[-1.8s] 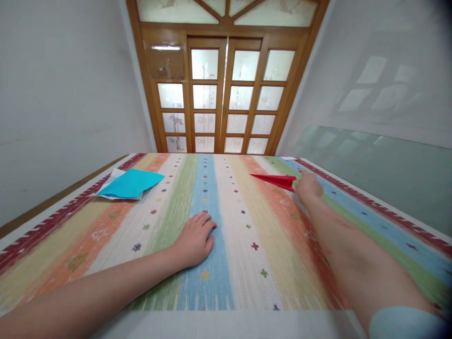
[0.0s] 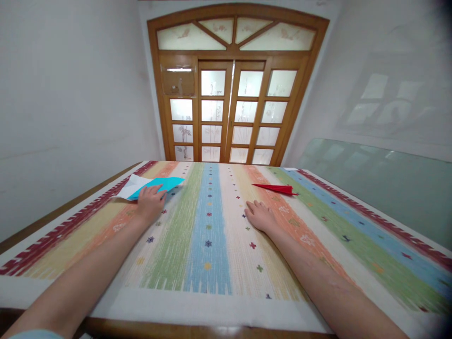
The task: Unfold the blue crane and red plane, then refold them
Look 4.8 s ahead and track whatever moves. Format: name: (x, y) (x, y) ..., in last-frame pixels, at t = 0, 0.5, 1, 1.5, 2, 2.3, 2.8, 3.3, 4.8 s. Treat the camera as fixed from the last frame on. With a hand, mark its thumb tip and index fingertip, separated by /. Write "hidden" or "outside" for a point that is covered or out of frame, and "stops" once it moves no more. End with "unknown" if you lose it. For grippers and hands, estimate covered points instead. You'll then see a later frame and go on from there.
blue origami paper: (157, 187) (224, 230) (227, 235) (225, 234) (225, 231) (220, 225) (219, 212) (223, 219) (228, 220)
left hand: (167, 195)/(169, 194) (261, 265)/(258, 254) (205, 213)/(203, 204) (205, 216)/(208, 206) (203, 214)/(206, 205) (201, 208)/(201, 203) (199, 203)/(194, 202) (203, 206)/(202, 198) (204, 210)/(203, 208)
right hand: (247, 209)/(247, 204) (243, 210)/(240, 204) (239, 211)/(235, 207) unknown

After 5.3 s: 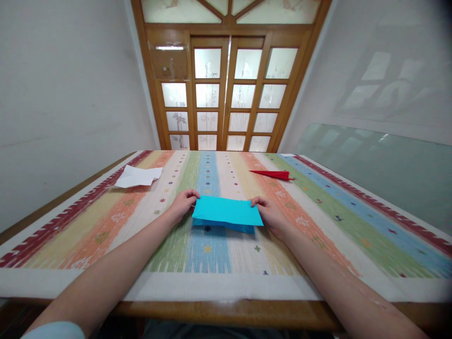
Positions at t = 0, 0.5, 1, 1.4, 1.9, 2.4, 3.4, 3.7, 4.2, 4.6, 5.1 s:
blue origami paper: (227, 212) (225, 211) (223, 210) (222, 205) (221, 198) (224, 198) (223, 200) (224, 198) stops
left hand: (199, 200)/(199, 198) (198, 199)/(199, 197) (200, 197)/(200, 194) (201, 201)/(201, 190) (200, 190)/(204, 183) (223, 204)/(224, 194) (213, 199)/(212, 187) (212, 197)/(213, 187) (215, 199)/(222, 198) (217, 204)/(224, 197) (219, 201)/(224, 201)
right hand: (250, 205)/(251, 206) (250, 205)/(249, 206) (244, 202)/(241, 199) (243, 196)/(239, 190) (241, 194)/(234, 185) (233, 199)/(227, 193) (239, 196)/(237, 186) (240, 191)/(237, 184) (237, 195)/(239, 189) stops

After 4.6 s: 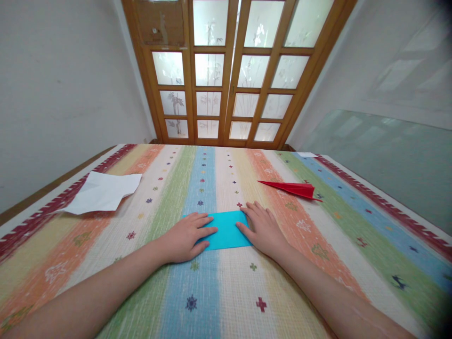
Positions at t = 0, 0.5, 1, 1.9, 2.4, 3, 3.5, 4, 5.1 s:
blue origami paper: (222, 230) (223, 234) (220, 236) (220, 235) (214, 241) (215, 242) (215, 242) (217, 243) (220, 241)
left hand: (208, 245)/(219, 231) (211, 244)/(218, 238) (212, 250)/(218, 223) (214, 250)/(218, 230) (211, 240)/(214, 221) (210, 240)/(216, 222) (212, 243)/(218, 228) (214, 254)/(223, 229) (213, 247)/(216, 222)
right hand: (239, 223)/(241, 210) (240, 225)/(239, 221) (243, 238)/(233, 234) (241, 227)/(235, 211) (237, 246)/(224, 244) (238, 250)/(225, 249) (231, 250)/(226, 251) (233, 251)/(227, 249) unknown

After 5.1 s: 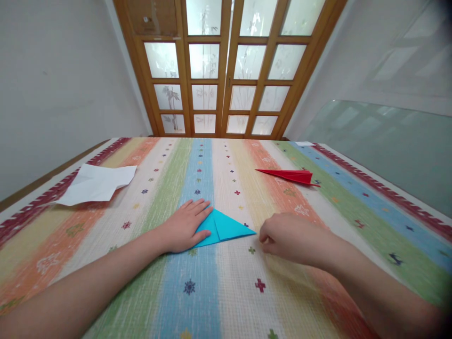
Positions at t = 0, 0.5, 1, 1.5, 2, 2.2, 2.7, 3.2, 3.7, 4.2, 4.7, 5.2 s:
blue origami paper: (218, 228) (218, 229) (219, 226) (218, 220) (233, 223) (231, 227) (220, 227) (217, 228) stops
left hand: (210, 234)/(214, 210) (210, 234)/(218, 226) (212, 236)/(211, 231) (217, 219)/(229, 228) (222, 224)/(227, 228) (221, 226)/(225, 230) (212, 219)/(216, 204) (204, 222)/(210, 211) (205, 222)/(211, 207) (208, 225)/(215, 213) (207, 226)/(215, 210) (206, 230)/(220, 216)

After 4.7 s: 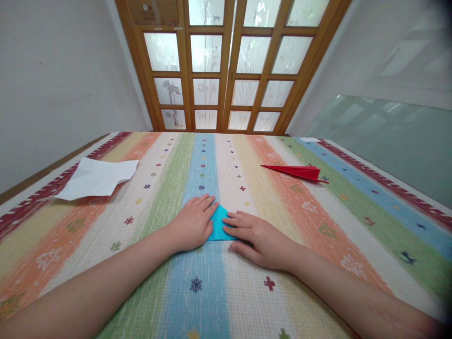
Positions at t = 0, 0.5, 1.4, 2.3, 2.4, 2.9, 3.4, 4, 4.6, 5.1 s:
blue origami paper: (218, 225) (221, 226) (225, 225) (224, 227) (224, 227) (226, 228) (226, 226) (222, 223) (222, 216) (224, 225)
left hand: (212, 222)/(220, 206) (211, 226)/(226, 212) (221, 229)/(230, 222) (211, 225)/(227, 210) (211, 225)/(226, 210) (220, 240)/(227, 213) (213, 237)/(226, 216) (209, 232)/(221, 213) (202, 219)/(219, 205) (204, 214)/(218, 207)
right hand: (233, 248)/(220, 234) (240, 242)/(240, 247) (243, 227)/(239, 227) (269, 241)/(264, 247) (279, 248)/(273, 255) (256, 206)/(247, 206) (244, 229)/(233, 223) (246, 228)/(233, 221) (247, 222)/(233, 218) (248, 203)/(241, 195)

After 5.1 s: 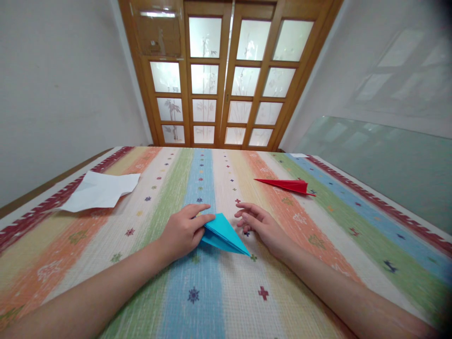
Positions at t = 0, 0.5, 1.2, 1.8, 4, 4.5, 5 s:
blue origami paper: (220, 234) (220, 240) (223, 242) (225, 228) (220, 238) (220, 241) (228, 217)
left hand: (202, 224)/(215, 218) (208, 223)/(221, 218) (214, 216)/(220, 212) (218, 219)/(217, 223) (211, 219)/(213, 211) (210, 221)/(216, 215) (214, 227)/(217, 223)
right hand: (242, 214)/(235, 207) (235, 218)/(218, 229) (232, 220)/(223, 224) (230, 235)/(226, 219) unknown

